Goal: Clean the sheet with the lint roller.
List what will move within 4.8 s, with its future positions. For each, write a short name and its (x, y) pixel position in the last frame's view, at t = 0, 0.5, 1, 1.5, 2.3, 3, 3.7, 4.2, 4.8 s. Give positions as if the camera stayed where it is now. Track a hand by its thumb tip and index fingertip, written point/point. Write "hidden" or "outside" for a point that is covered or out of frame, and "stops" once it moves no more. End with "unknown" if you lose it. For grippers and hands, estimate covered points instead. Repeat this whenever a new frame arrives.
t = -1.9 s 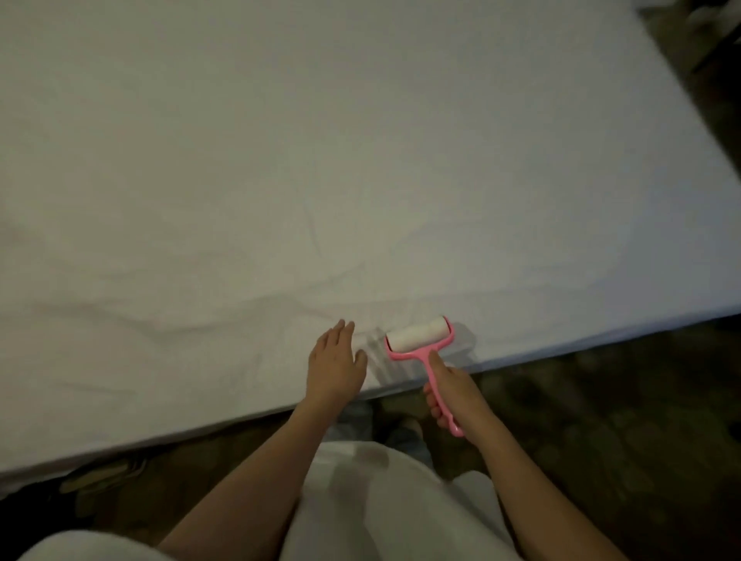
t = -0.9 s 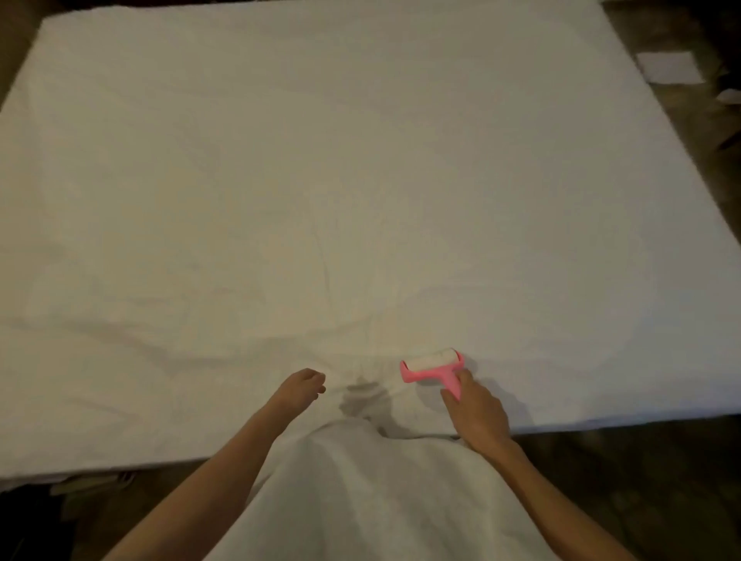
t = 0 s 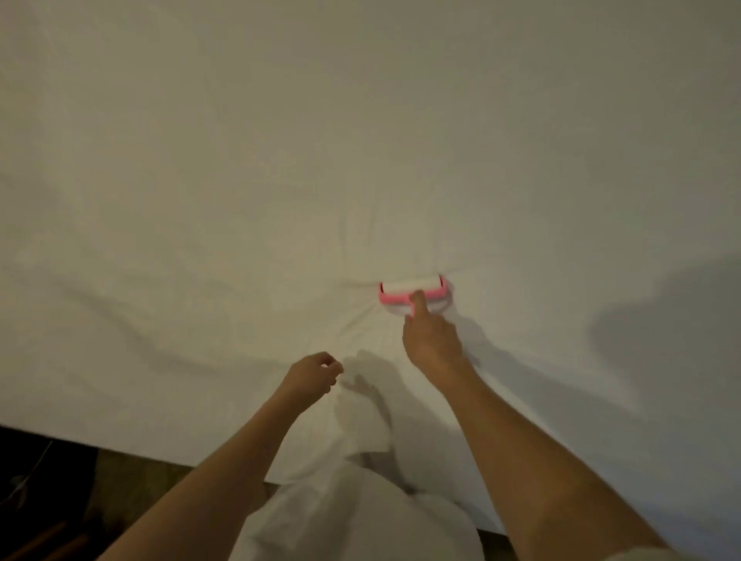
pink lint roller: (416, 296) (393, 169) (390, 161) (402, 370) (430, 483) (441, 166) (446, 201) (469, 429) (540, 518)
left hand: (337, 363)/(340, 374) (369, 321)/(348, 347) (371, 319)/(345, 343) (359, 320)/(334, 345) (393, 340)/(386, 370) (380, 283)/(382, 312) (382, 281)/(382, 310) (378, 285)/(383, 324) (438, 336)/(445, 379)
right hand: (409, 314)/(413, 289) (392, 184)/(397, 165) (386, 181)/(395, 155) (390, 403)/(402, 374) (417, 522)/(436, 491) (437, 194)/(450, 165) (444, 227)/(456, 196) (466, 466)/(478, 436) (524, 558)/(534, 524)

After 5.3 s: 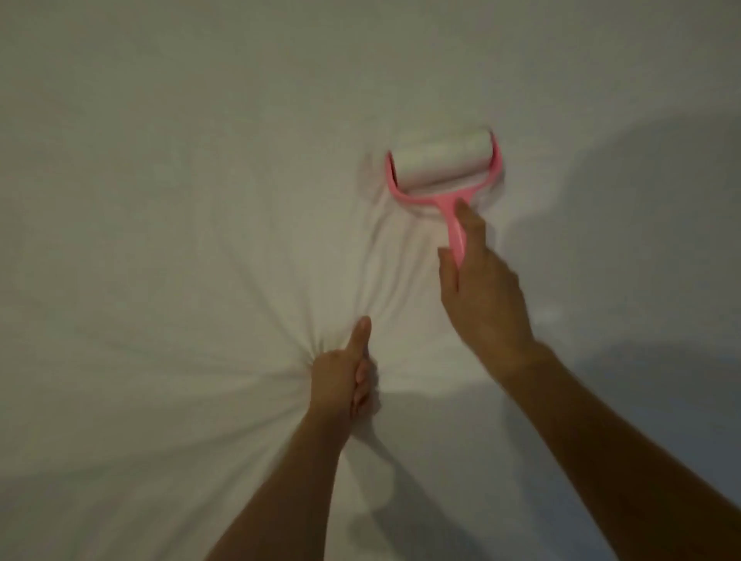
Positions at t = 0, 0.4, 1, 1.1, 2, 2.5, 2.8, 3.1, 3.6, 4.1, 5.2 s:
pink lint roller: (447, 192) outside (478, 301) (503, 386) outside (640, 122) (622, 1) (639, 103) outside outside outside
left hand: (369, 318)/(356, 373) (370, 321)/(355, 366) (370, 326)/(362, 377) (374, 340)/(369, 392) (521, 398)/(530, 457) (501, 304)/(505, 355) (497, 306)/(507, 352) (505, 302)/(507, 352) (622, 454)/(621, 515) (696, 511)/outside (624, 341)/(634, 395)
right hand: (440, 244)/(456, 190) (397, 51)/outside (477, 352)/(486, 294) (505, 438)/(515, 380) outside (630, 175)/(647, 126) (618, 54)/outside (634, 151)/(658, 90) outside outside outside

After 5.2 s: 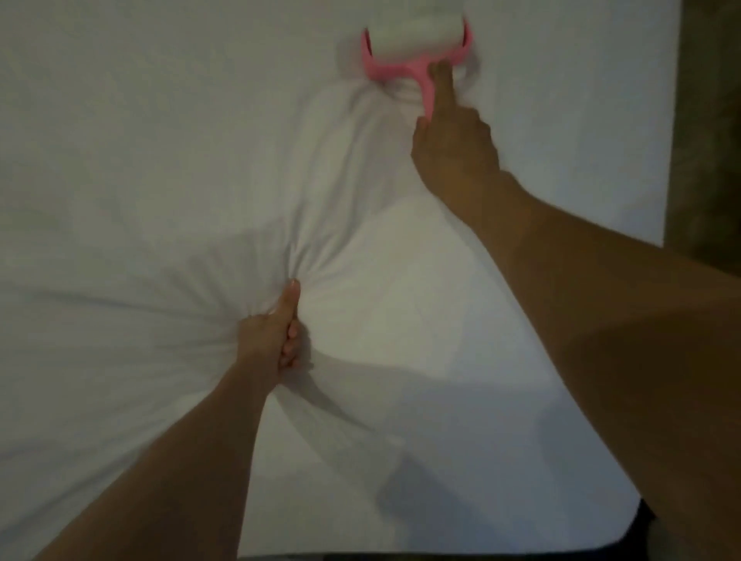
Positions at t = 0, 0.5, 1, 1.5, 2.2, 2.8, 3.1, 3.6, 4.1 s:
pink lint roller: (419, 64) (482, 466) outside (560, 311) (551, 20) (610, 527) outside (485, 411) (444, 218)
left hand: (296, 277)/(289, 329) (347, 410)/(341, 464) (452, 485)/(443, 545) (470, 303)/(484, 359) (461, 299)/(474, 349) (515, 423)/(510, 476) (507, 497)/outside (382, 400)/(390, 458) (375, 367)/(378, 429)
right hand: (426, 118)/(439, 58) (480, 516)/(497, 463) outside (551, 351)/(568, 305) (556, 66)/outside outside/(609, 525) outside (494, 457)/(499, 403) (466, 257)/(463, 198)

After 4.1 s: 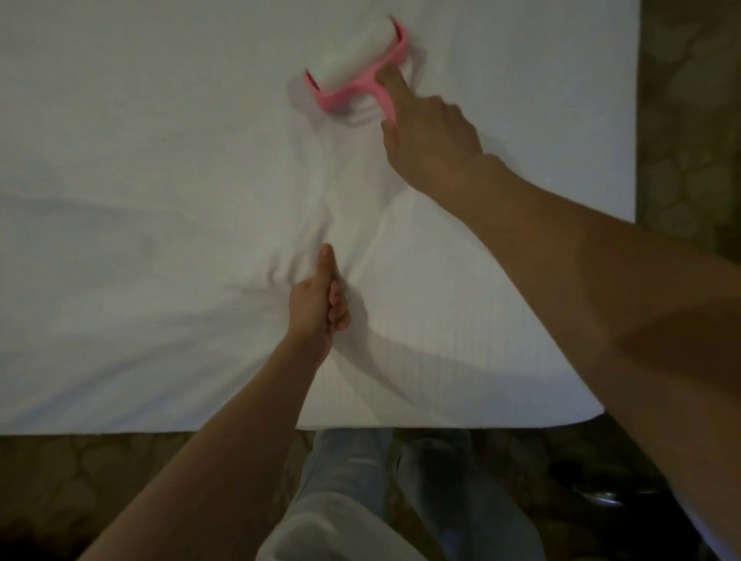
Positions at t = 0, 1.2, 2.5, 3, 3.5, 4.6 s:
pink lint roller: (365, 80) outside outside outside outside outside
left hand: (328, 246)/(331, 296) (733, 526)/outside outside outside outside (414, 2)/(369, 39)
right hand: (393, 118)/(382, 56) outside outside outside outside outside

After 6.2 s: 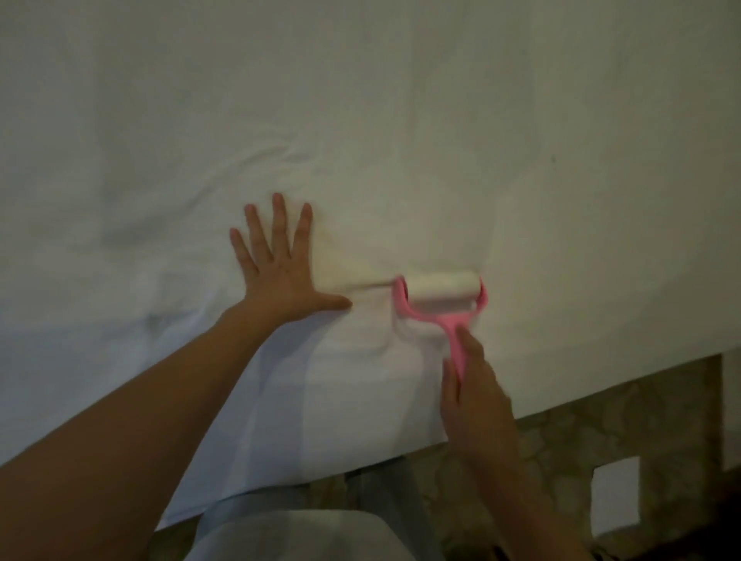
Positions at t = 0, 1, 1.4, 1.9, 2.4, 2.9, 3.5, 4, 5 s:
pink lint roller: (445, 313) (467, 302) (478, 249) outside (530, 319) (420, 20) (467, 210) (535, 488) (545, 45)
left hand: (351, 301)/(303, 200) (357, 310)/(306, 199) (381, 284)/(330, 217) (363, 230)/(370, 265) (364, 228)/(354, 256) (341, 244)/(342, 259) (358, 248)/(367, 274) (394, 360)/(409, 377) (505, 210)/(518, 241)
right hand: (445, 355)/(453, 320) (472, 350)/(470, 308) (476, 290)/(482, 249) (458, 17)/outside (535, 365)/(532, 319) (429, 73)/(435, 19) (476, 253)/(480, 210) (541, 531)/(543, 489) (552, 92)/(557, 37)

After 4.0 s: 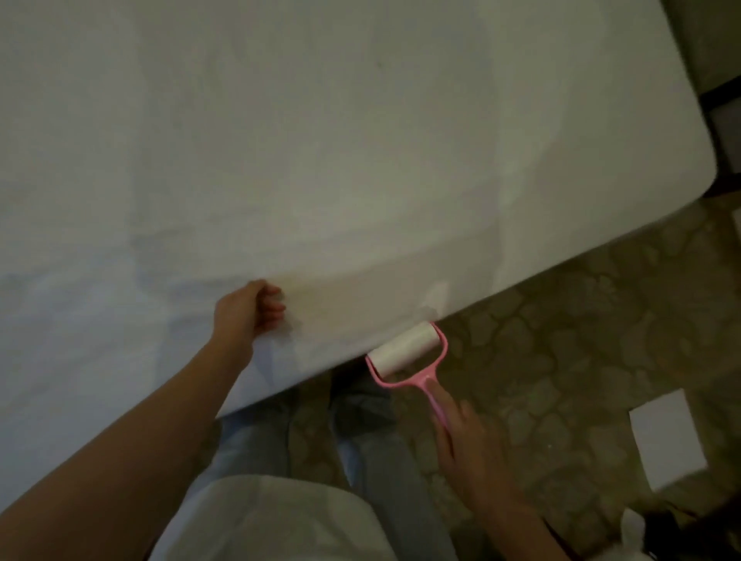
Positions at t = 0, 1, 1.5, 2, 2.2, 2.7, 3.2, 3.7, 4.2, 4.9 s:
pink lint roller: (416, 372) outside outside (534, 210) (601, 263) (561, 128) outside outside (700, 198) (652, 113)
left hand: (263, 283)/(277, 295) (351, 125)/(368, 148) (348, 122)/(371, 150) (467, 233)/(486, 257) (494, 248)/(515, 269) (462, 108)/(483, 130) (435, 92)/(459, 109) (441, 81)/(464, 106) (573, 183)/(592, 214) (546, 48)/(570, 67)
right hand: (429, 414)/(421, 370) outside outside (556, 245)/(542, 206) (623, 291)/(606, 255) (570, 163)/(563, 125) outside outside (712, 235)/(709, 190) (662, 133)/(650, 108)

